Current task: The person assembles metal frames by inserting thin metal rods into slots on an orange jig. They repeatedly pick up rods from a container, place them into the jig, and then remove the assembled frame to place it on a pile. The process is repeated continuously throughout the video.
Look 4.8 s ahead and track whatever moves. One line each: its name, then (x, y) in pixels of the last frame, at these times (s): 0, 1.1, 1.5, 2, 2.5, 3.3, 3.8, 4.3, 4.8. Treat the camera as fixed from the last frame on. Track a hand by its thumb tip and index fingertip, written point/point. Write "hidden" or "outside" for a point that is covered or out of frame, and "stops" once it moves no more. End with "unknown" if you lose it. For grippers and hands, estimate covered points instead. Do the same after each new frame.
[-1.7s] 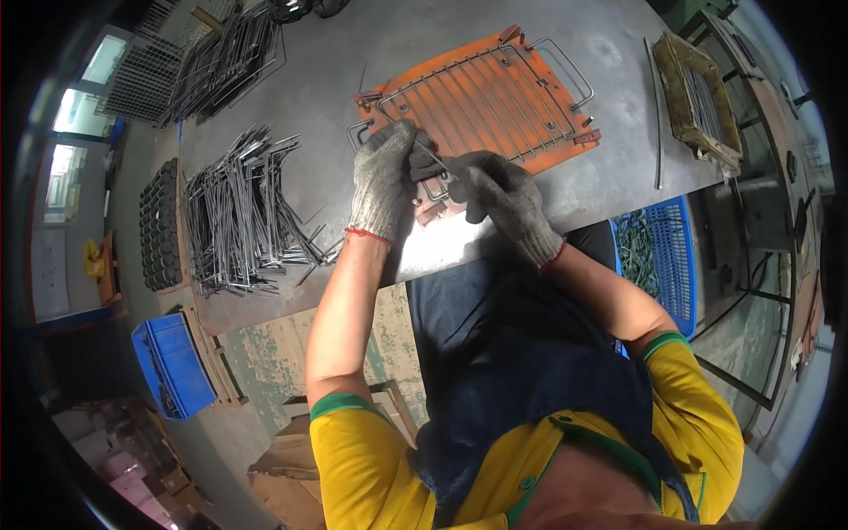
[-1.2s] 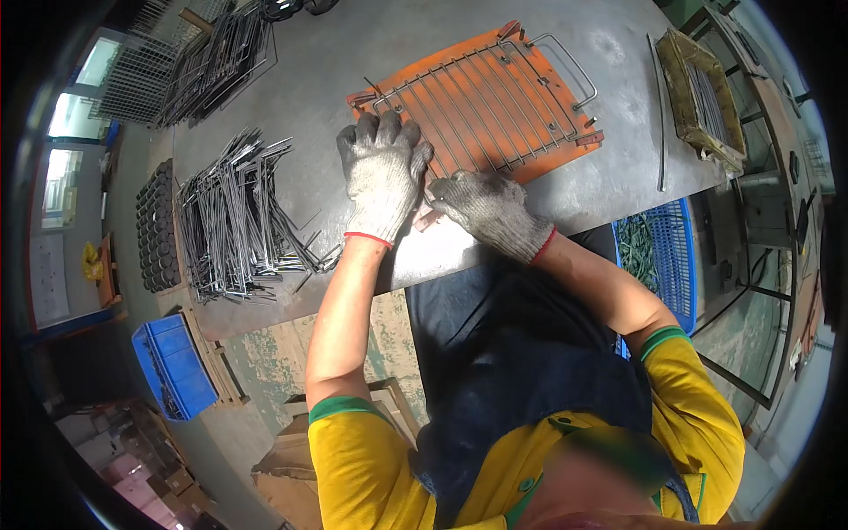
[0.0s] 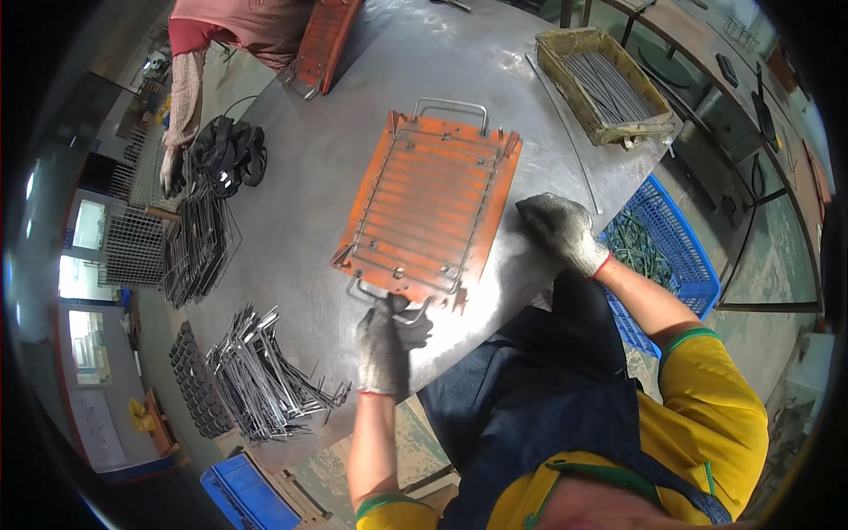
orange jig with wire frame: (431, 212) outside stops
red-orange jig with wire frame: (326, 42) (326, 42) (326, 42) (326, 42) (326, 42) (323, 143) (345, 198) (372, 257) (375, 236)
left hand: (381, 296)/(405, 307) (347, 266)/(336, 262) (344, 261)/(332, 255) (343, 251)/(328, 246) (342, 241)/(329, 240) (333, 186)/(311, 186) (360, 264)/(355, 267) (353, 350)/(336, 353) (352, 329)/(337, 310)
right hand: (530, 217)/(524, 207) (488, 175)/(495, 172) (488, 174)/(495, 166) (490, 173)/(495, 167) (490, 175)/(496, 170) (490, 184)/(495, 175) (501, 168)/(497, 146) (586, 93)/(589, 91) (590, 84)/(591, 88)

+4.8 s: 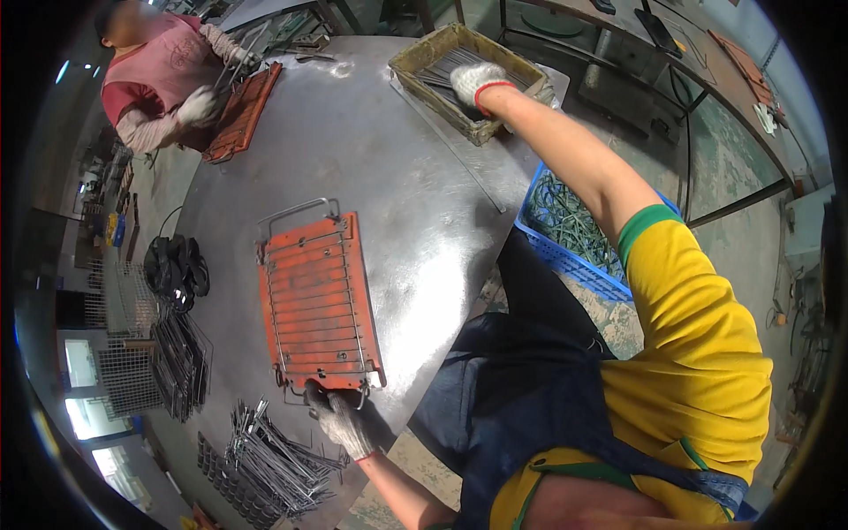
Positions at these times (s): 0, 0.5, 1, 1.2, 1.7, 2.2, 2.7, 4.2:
red-orange jig with wire frame: (318, 305) (333, 294) (328, 293) (327, 293) (326, 295) (326, 295) (326, 295) (333, 290)
bunch of straight metal rods: (457, 73) (460, 48) (465, 45) (464, 43) (388, 155) (364, 296) (339, 295) (351, 257)
left hand: (330, 391)/(312, 379) (304, 372)/(289, 361) (309, 381)/(292, 370) (314, 380)/(293, 370) (334, 315)/(299, 300) (374, 307)/(373, 284) (340, 284)/(348, 272) (349, 249)/(327, 232)
right hand: (466, 82)/(471, 84) (471, 71)/(477, 81) (471, 62)/(478, 69) (470, 63)/(477, 66) (395, 196)/(397, 195) (398, 314)/(390, 309) (395, 316)/(388, 311) (347, 194)/(356, 192)

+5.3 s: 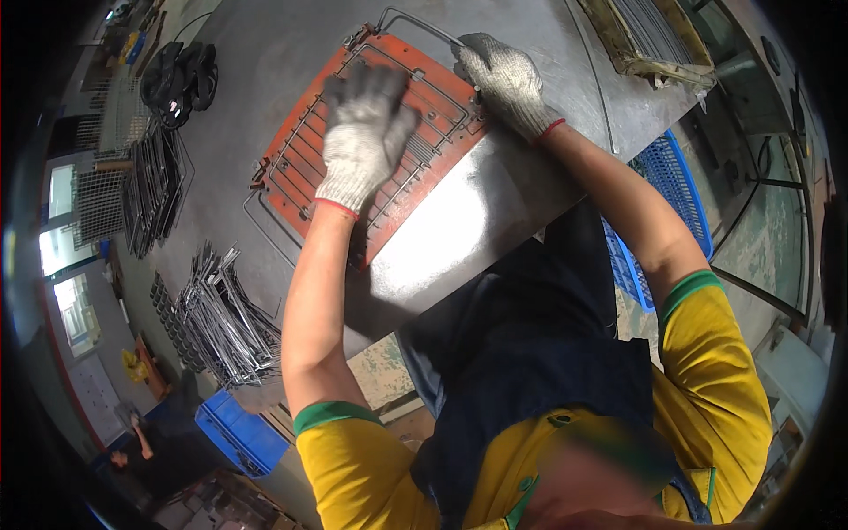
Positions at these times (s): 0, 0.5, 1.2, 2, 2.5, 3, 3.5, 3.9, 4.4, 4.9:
bunch of straight metal rods: (404, 139) (370, 151) (368, 156) (365, 159) (362, 167) stops
bent metal rod: hidden hidden hidden hidden hidden hidden hidden (232, 302) (242, 312) (292, 277)
left hand: (401, 114)/(389, 79) (379, 151)/(364, 115) (357, 179)/(340, 137) (353, 187)/(329, 151) (373, 217)/(331, 172) (295, 228)/(281, 211) (251, 299)/(243, 303) (245, 297)/(242, 301) (232, 292)/(239, 296) (253, 243)/(266, 246)
right hand: (459, 69)/(458, 54) (469, 64)/(465, 45) (467, 53)/(463, 43) (462, 49)/(460, 45) (467, 46)/(466, 41) (498, 57)/(493, 50) (501, 54)/(498, 48) (495, 55)/(494, 47) (495, 55)/(491, 48) (502, 57)/(498, 41)

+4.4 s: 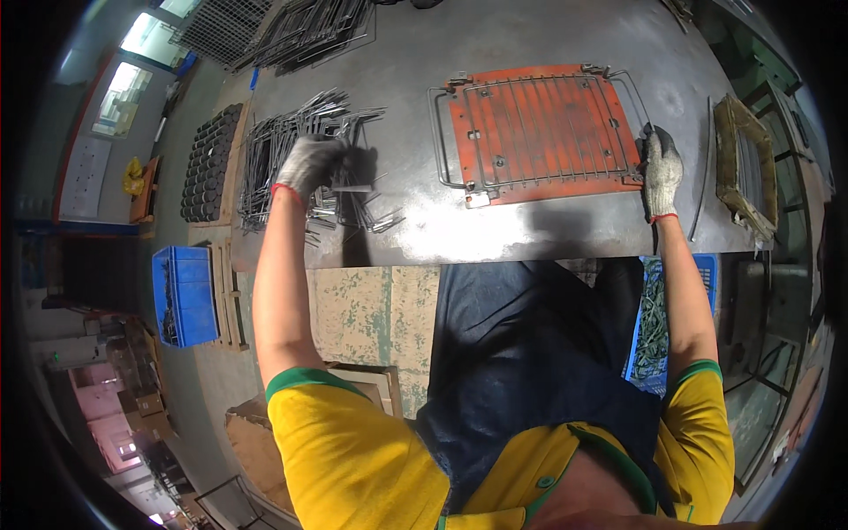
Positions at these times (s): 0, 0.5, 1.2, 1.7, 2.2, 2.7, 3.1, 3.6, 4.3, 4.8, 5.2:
bent metal rod: (338, 162) (435, 158) (451, 197) (592, 162) (606, 132) (606, 127) stops
bent metal rod: hidden hidden hidden hidden hidden hidden (359, 131) (308, 107) (487, 144) (477, 140) hidden
left hand: (344, 140)/(343, 150) (424, 111)/(436, 120) (426, 141)/(445, 157) (587, 126)/(588, 137) (615, 128)/(596, 107) (610, 130)/(596, 110) (392, 142)/(373, 147) (323, 121)/(324, 130) (498, 131)/(489, 113) (495, 145)/(489, 122) (508, 133)/(502, 109)
right hand: (653, 133)/(650, 129) (658, 137)/(658, 127) (565, 209)/(563, 174) (620, 186)/(607, 188) (624, 164)/(617, 168) (631, 173)/(633, 159) (640, 167)/(645, 152) (626, 176)/(621, 160) (491, 193)/(488, 180) (480, 189)/(484, 180) (532, 123)/(521, 104)

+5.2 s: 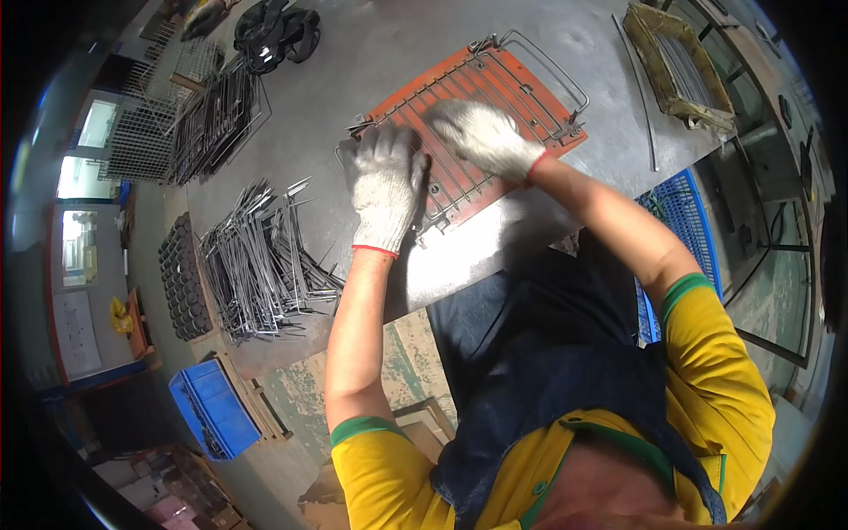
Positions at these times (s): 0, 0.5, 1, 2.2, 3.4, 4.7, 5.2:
red-orange jig with wire frame: (466, 135) (466, 135) (466, 135) (460, 134) (502, 2) outside outside
left hand: (428, 156)/(413, 133) (455, 161)/(450, 133) (455, 157)/(449, 132) (449, 158)/(426, 134) (553, 42)/(556, 47) (531, 96)/(506, 79) (488, 82)/(485, 58)
right hand: (449, 133)/(431, 117) (427, 106)/(410, 95) (420, 104)/(407, 96) (601, 129)/(596, 115) (585, 156)/(587, 131) (547, 253)/(538, 251) (528, 244)/(524, 238)

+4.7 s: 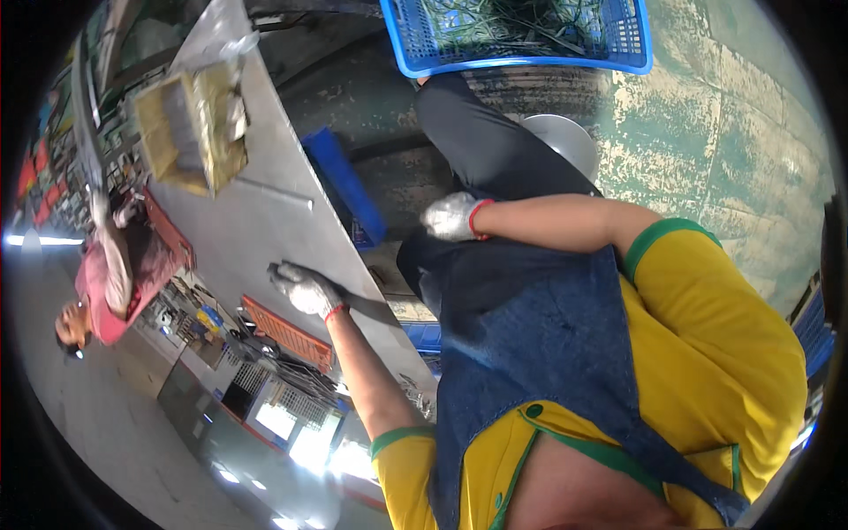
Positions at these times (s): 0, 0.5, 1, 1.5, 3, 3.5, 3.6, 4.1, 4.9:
orange jig with wire frame: (286, 334) (286, 334) (286, 334) (286, 334) (286, 334) (286, 334) (286, 334) (291, 330) (339, 308)
left hand: (281, 264)/(272, 265) (278, 272)/(260, 268) (247, 203)/(231, 204) (255, 169)/(240, 169) (254, 183)/(235, 188) (319, 337)/(314, 329) (331, 363)/(333, 356) (322, 349)/(321, 342) (367, 367)/(372, 367)
right hand: (436, 230)/(437, 225) (422, 247)/(419, 241) (404, 172)/(406, 168) unknown

